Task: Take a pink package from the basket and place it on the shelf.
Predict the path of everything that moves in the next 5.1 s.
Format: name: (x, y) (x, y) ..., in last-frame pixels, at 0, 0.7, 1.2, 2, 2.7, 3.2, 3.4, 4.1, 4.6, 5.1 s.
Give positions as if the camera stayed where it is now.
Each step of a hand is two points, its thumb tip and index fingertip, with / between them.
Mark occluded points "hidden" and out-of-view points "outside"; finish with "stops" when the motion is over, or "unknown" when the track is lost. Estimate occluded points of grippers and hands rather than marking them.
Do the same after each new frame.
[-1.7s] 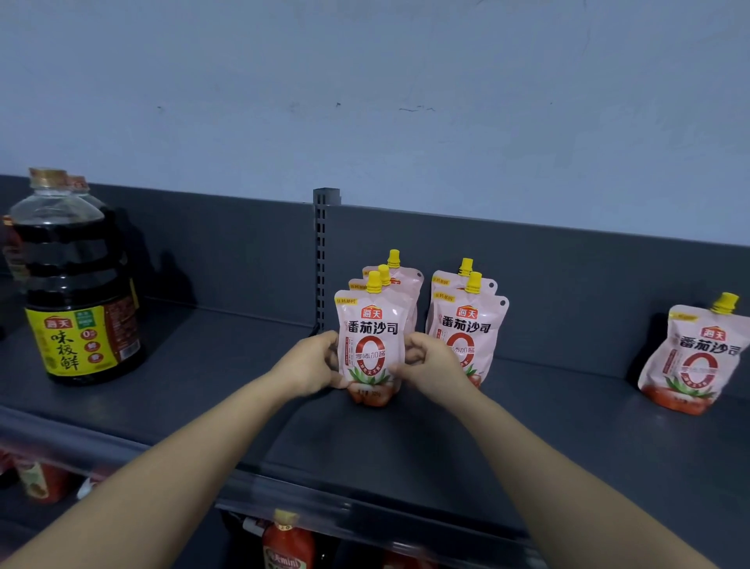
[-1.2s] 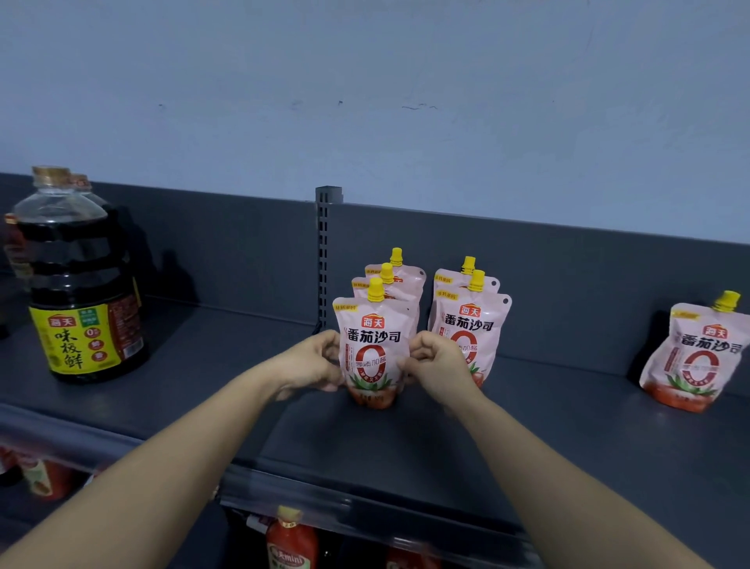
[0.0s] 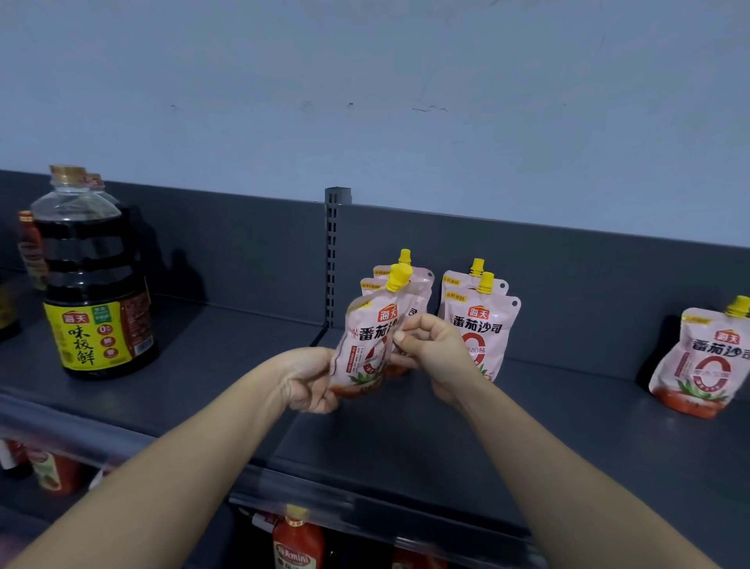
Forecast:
pink ketchup pouch: (368, 340) (388, 340) (382, 346) (385, 345) (402, 325) stops
left hand: (357, 366)/(364, 381) (352, 377)/(367, 376) (342, 357)/(369, 351) (355, 375)/(362, 353) (66, 424)/(72, 385) outside outside outside outside outside
right hand: (393, 337)/(395, 334) (408, 341)/(409, 339) (413, 357)/(412, 357) (412, 355)/(418, 347) (187, 405)/(193, 348) outside outside outside outside outside

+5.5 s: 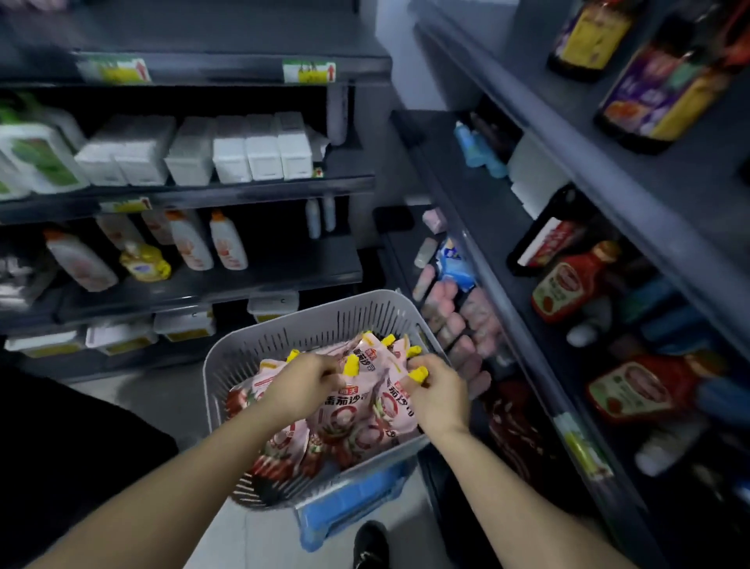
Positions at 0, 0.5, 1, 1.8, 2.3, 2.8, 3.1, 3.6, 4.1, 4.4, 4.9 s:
pink ketchup pouch: (343, 407) (469, 416) hidden hidden hidden hidden hidden hidden hidden hidden hidden
pink ketchup pouch: (389, 411) (533, 413) hidden hidden hidden hidden hidden hidden hidden hidden hidden
left hand: (341, 379)/(324, 390) (502, 372)/(491, 384) unknown
right hand: (405, 381)/(404, 369) (600, 404)/(621, 391) unknown

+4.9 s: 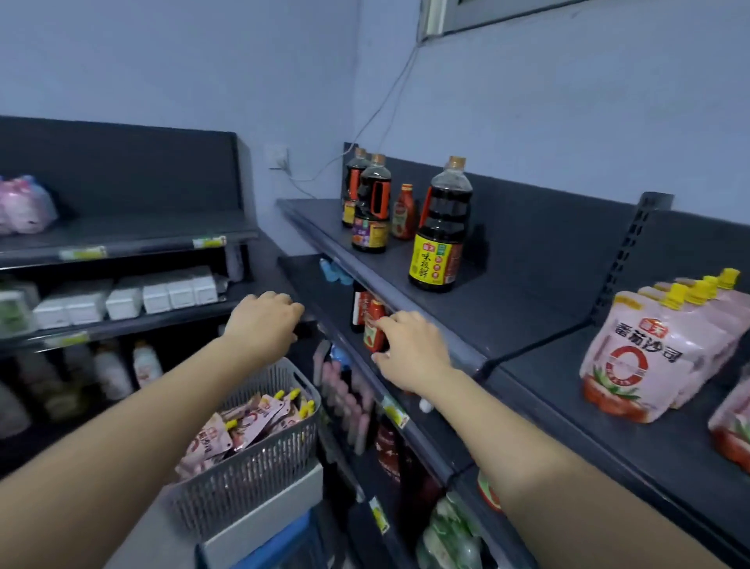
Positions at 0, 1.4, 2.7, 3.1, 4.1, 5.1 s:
pink ketchup pouch: hidden (206, 461) (219, 382) (285, 351) (714, 457) outside
pink ketchup pouch: hidden (256, 424) (261, 375) (318, 353) outside outside
left hand: (297, 333)/(295, 313) (198, 433)/(203, 411) (215, 362)/(216, 355) (280, 328)/(277, 315) (745, 398)/outside outside
right hand: (372, 351)/(377, 320) (262, 403)/(267, 394) (267, 354)/(269, 351) (322, 322)/(324, 322) outside outside

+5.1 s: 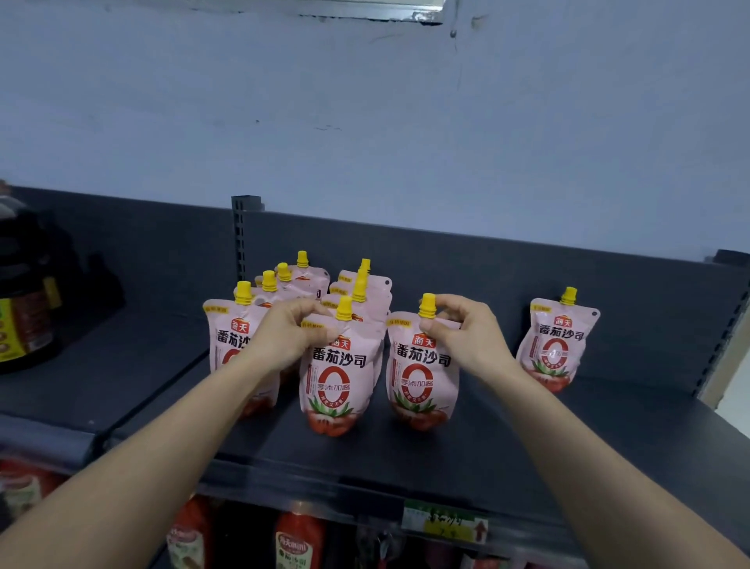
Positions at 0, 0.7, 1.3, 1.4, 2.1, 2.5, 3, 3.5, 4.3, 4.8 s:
pink ketchup pouch: (422, 370) (438, 360) (442, 335) (441, 332) (438, 325) (437, 318) stops
left hand: (334, 335)/(335, 324) (373, 326)/(390, 285) (412, 366)/(421, 336) (410, 371)/(418, 340) (412, 376)/(421, 345) (415, 376)/(426, 342) (284, 358)/(279, 315) outside outside outside
right hand: (421, 319)/(418, 301) (434, 314)/(436, 302) (438, 297)/(440, 288) (437, 294)/(438, 285) (435, 290)/(436, 281) (439, 284)/(452, 259) (354, 276)/(350, 230) outside outside outside

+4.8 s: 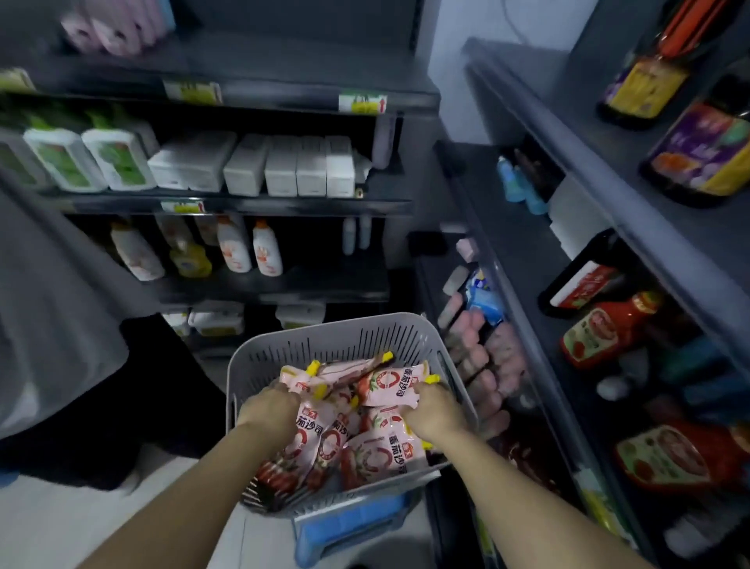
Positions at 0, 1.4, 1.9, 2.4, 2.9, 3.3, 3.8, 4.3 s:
pink ketchup pouch: (299, 440) (353, 410) (527, 531) hidden hidden hidden hidden hidden
pink ketchup pouch: (393, 385) (425, 382) outside hidden hidden hidden hidden hidden
left hand: (288, 419)/(289, 402) (357, 384)/(349, 396) (522, 464)/(521, 477) unknown
right hand: (398, 404)/(413, 393) (453, 375)/(443, 373) outside unknown

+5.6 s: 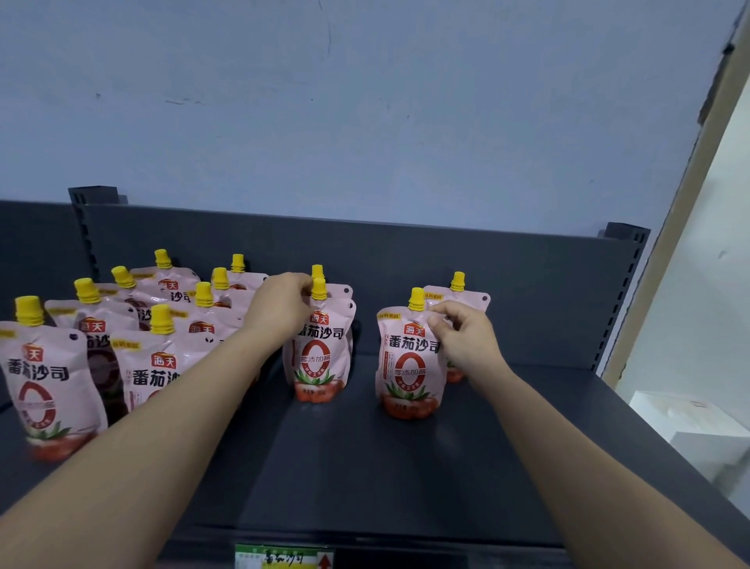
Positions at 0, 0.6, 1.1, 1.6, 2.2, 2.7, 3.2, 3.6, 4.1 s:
pink ketchup pouch: (411, 361) (431, 366) (433, 367) (416, 358) (408, 351) stops
pink ketchup pouch: (457, 302) (457, 302) (447, 307) (409, 300) (407, 296) (408, 297) hidden hidden hidden
left hand: (307, 302)/(315, 291) (418, 278)/(428, 274) (423, 289)/(425, 295) (388, 287)/(394, 291) (382, 284)/(391, 289) (387, 284)/(393, 285) (369, 261)/(371, 251) (282, 275)/(277, 263) outside
right hand: (432, 317)/(422, 315) (452, 322)/(443, 322) (456, 322)/(444, 323) (436, 314)/(425, 315) (426, 308)/(416, 305) (428, 310)/(421, 299) (413, 289)/(424, 259) (344, 335)/(349, 285) outside/(11, 479)

